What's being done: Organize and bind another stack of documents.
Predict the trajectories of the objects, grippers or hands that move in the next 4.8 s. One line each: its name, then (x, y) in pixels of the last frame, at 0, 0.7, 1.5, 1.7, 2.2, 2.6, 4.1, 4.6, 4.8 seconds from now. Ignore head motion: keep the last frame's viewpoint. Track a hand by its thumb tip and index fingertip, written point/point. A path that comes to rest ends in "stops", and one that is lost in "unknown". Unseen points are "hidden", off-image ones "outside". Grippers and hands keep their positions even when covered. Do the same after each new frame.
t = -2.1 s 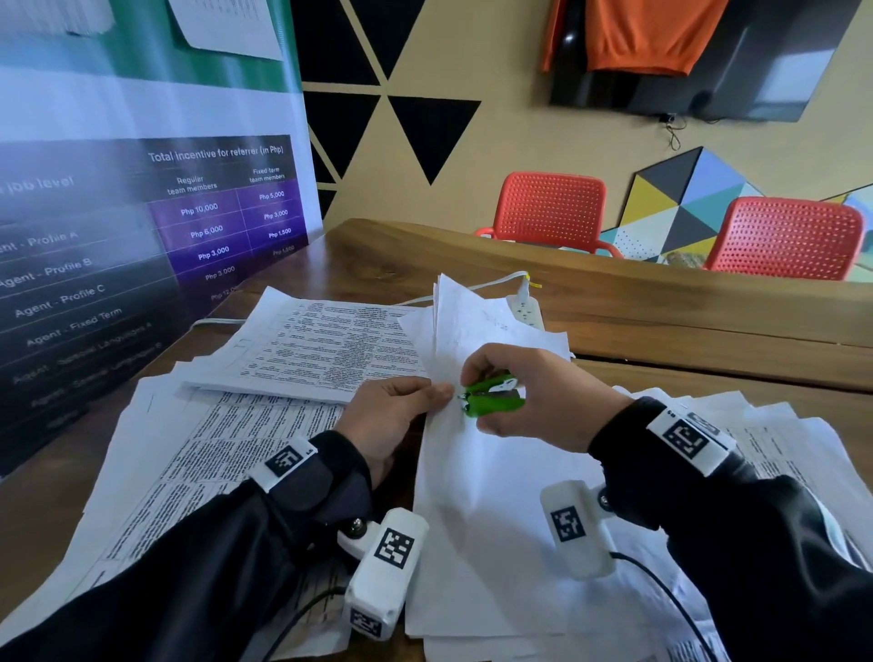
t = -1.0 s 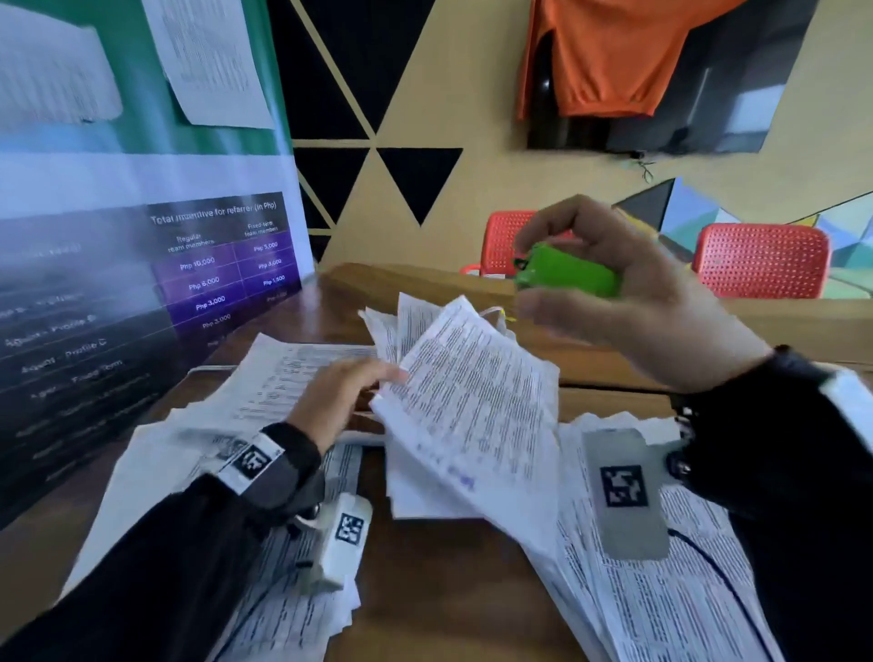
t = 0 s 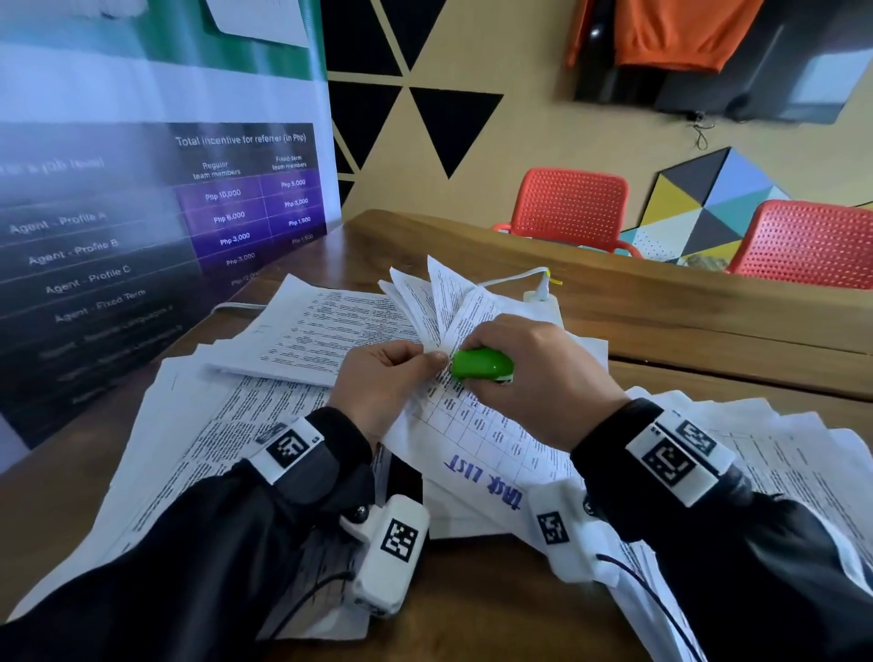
small green stapler: (482, 364) (492, 356) (506, 383) (522, 391) hidden hidden hidden hidden hidden
stack of printed Task List sheets: (480, 420) (486, 418) (497, 421) (498, 423) (498, 422) (505, 420) (462, 411) stops
left hand: (445, 355)/(445, 371) (451, 356)/(452, 364) (451, 369)/(456, 375) (452, 368)/(453, 380) (455, 367)/(455, 381) (445, 382)/(469, 367) (44, 397)/(25, 407) unknown
right hand: (465, 380)/(462, 359) (464, 377)/(467, 349) (492, 402)/(487, 378) (511, 406)/(507, 386) (471, 370)/(470, 377) (476, 364)/(480, 373) (421, 495)/(433, 462) unknown

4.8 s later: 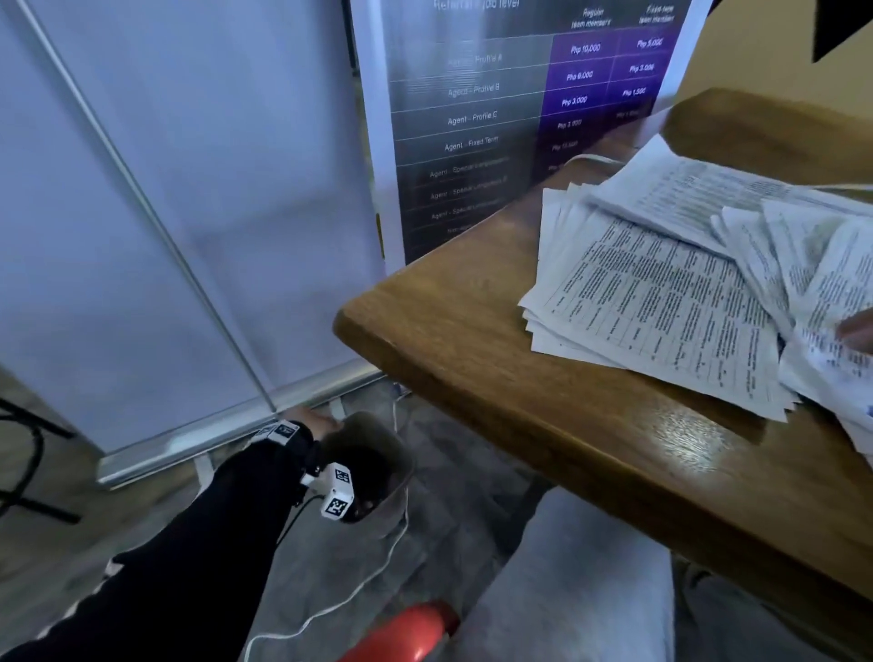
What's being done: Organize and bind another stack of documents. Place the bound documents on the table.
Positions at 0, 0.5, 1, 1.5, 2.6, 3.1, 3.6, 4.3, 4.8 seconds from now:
stack of printed Task List sheets: (829, 293) (829, 293) outside outside outside outside outside outside outside

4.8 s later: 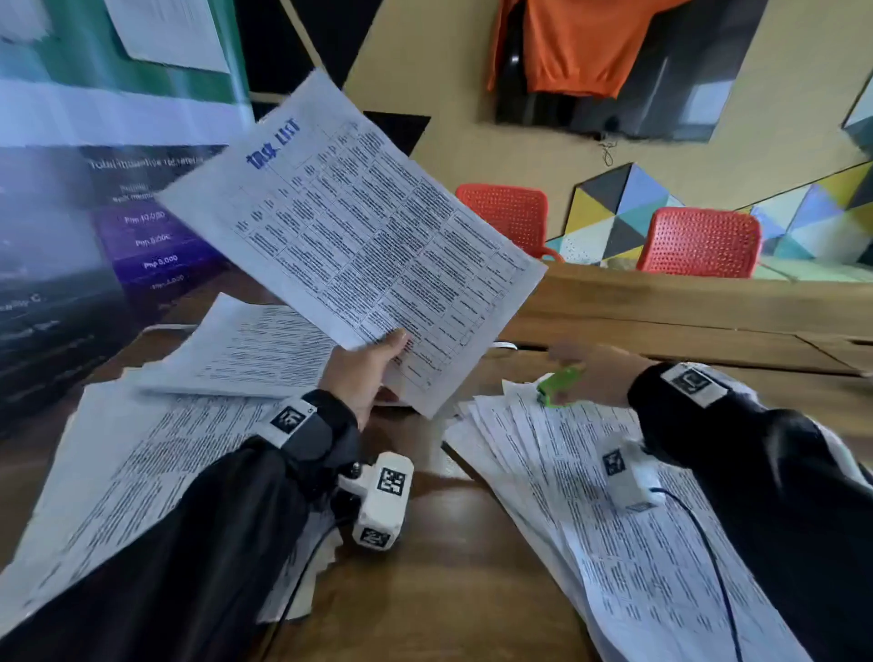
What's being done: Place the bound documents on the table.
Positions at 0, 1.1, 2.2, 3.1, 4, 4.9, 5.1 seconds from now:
small green stapler: (559, 384) (481, 356) (483, 364) (500, 359) (492, 358) (607, 389) (587, 441)
stack of printed Task List sheets: (362, 239) (334, 249) (340, 237) (333, 221) (349, 231) (316, 341) (316, 341)
fanned stack of printed sheets: (641, 519) (641, 519) (641, 519) (641, 519) (641, 519) (641, 519) (673, 551)
left hand: (407, 327)/(410, 342) (399, 324)/(381, 346) (395, 334)/(388, 351) (397, 329)/(396, 342) (409, 334)/(408, 345) (501, 424)/(495, 418) (496, 450)/(481, 422)
right hand: (550, 398)/(546, 362) (476, 367)/(466, 347) (480, 364)/(462, 362) (487, 350)/(475, 350) (480, 348)/(468, 355) (575, 414)/(605, 422) (545, 478)/(593, 464)

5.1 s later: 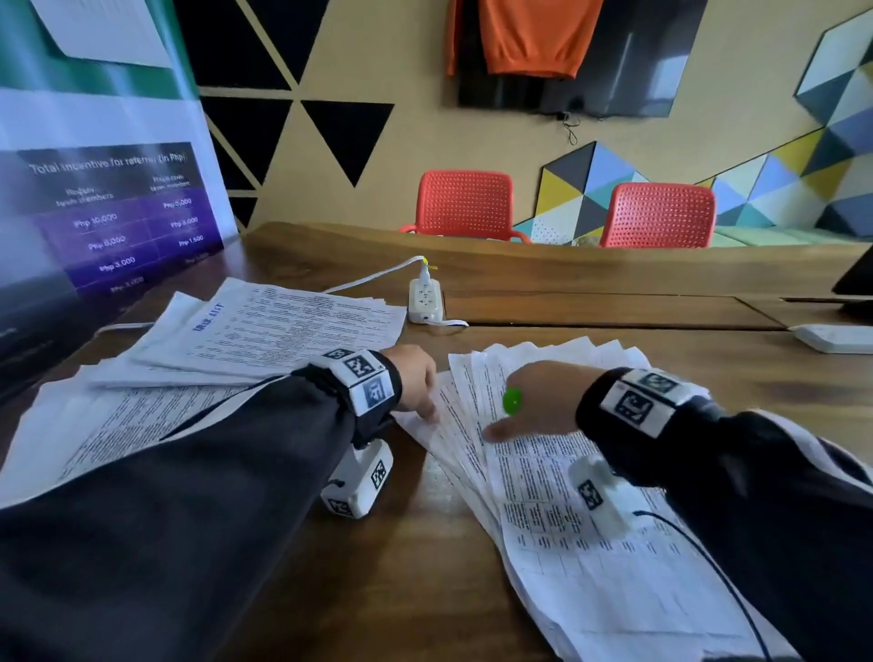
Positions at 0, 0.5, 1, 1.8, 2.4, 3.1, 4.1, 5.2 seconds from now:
small green stapler: (513, 400) (473, 399) (504, 245) (429, 371) (392, 329) (369, 334) stops
fanned stack of printed sheets: (573, 485) (533, 482) (479, 360) (406, 349) (378, 399) (352, 386) (342, 380) (346, 374)
left hand: (440, 417)/(428, 394) (391, 363)/(392, 377) (321, 233)/(344, 287) (372, 334)/(385, 339) (344, 366)/(344, 370) (341, 358)/(353, 358) (337, 349)/(339, 355) (334, 349)/(341, 358)
right hand: (479, 437)/(527, 422) (428, 428)/(487, 416) (454, 284)/(460, 258) (377, 371)/(389, 381) (357, 337)/(380, 320) (352, 352)/(352, 338) (358, 338)/(339, 328) (356, 346)/(339, 332)

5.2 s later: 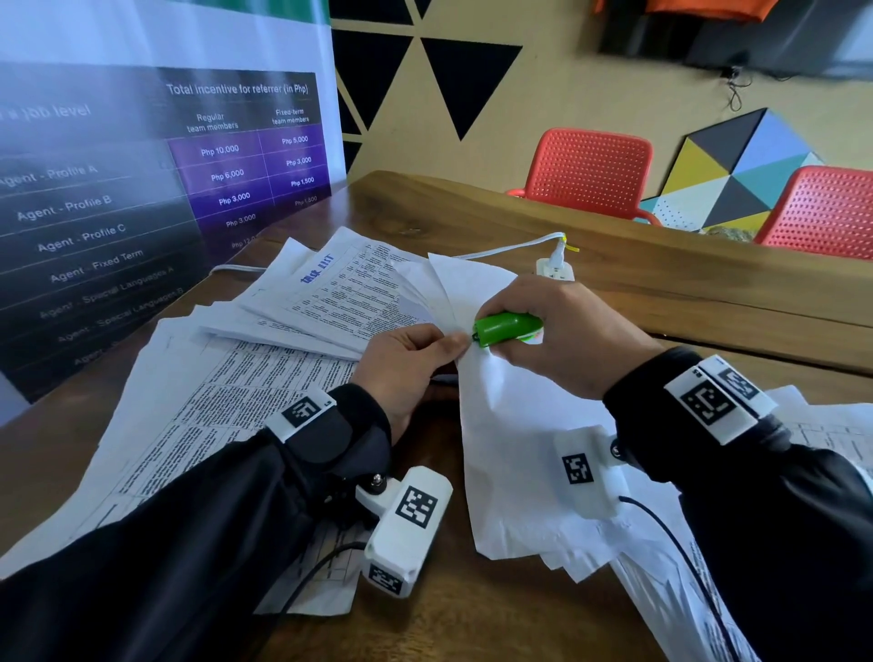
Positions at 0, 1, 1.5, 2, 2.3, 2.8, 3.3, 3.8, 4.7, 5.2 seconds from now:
small green stapler: (506, 329) (520, 312) (514, 331) (512, 335) (510, 332) (518, 333) (518, 334) (518, 336) (522, 340) (534, 321)
fanned stack of printed sheets: (532, 416) (537, 417) (532, 420) (532, 420) (532, 419) (534, 415) (532, 413) (534, 415) (548, 435) (533, 413)
left hand: (463, 340)/(468, 352) (472, 351)/(471, 357) (474, 350)/(476, 360) (474, 349)/(465, 368) (473, 349)/(464, 369) (476, 349)/(469, 364) (486, 341)/(467, 364) (477, 355)/(486, 354) (478, 358)/(488, 359) (452, 326)/(452, 339)
right hand: (495, 345)/(477, 324) (501, 320)/(510, 302) (512, 351)/(490, 331) (508, 354)/(487, 334) (504, 355)/(487, 335) (516, 358)/(491, 333) (515, 356)/(491, 333) (515, 356)/(492, 333) (513, 362)/(490, 337) (518, 346)/(504, 309)

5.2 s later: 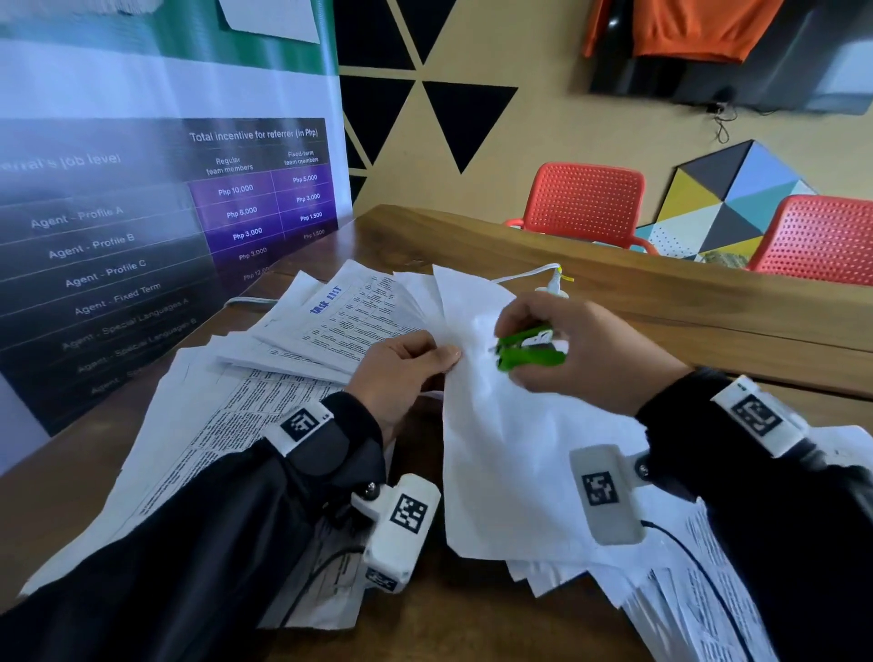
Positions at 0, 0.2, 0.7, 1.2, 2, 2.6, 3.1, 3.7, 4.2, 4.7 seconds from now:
small green stapler: (529, 349) (587, 284) (665, 222) (510, 355) (490, 370) (492, 358) (496, 366) (505, 375) (560, 444) (560, 444)
fanned stack of printed sheets: (532, 437) (515, 365) (470, 297) (468, 357) (459, 349) (475, 340) (476, 341) (479, 348) (480, 362) (480, 362)
left hand: (453, 355)/(454, 367) (446, 291)/(443, 308) (441, 286)/(448, 297) (444, 353)/(459, 322) (443, 354)/(449, 356) (446, 344)/(451, 356) (460, 345)/(424, 383) (455, 347)/(439, 380) (464, 358)/(465, 380) (470, 363)/(463, 385)
right hand: (515, 373)/(501, 339) (555, 308)/(559, 265) (633, 208)/(619, 200) (488, 375)/(481, 351) (470, 387)/(463, 365) (474, 373)/(469, 354) (469, 382)/(471, 361) (488, 397)/(482, 372) (471, 344)/(484, 362) (483, 366)/(496, 374)

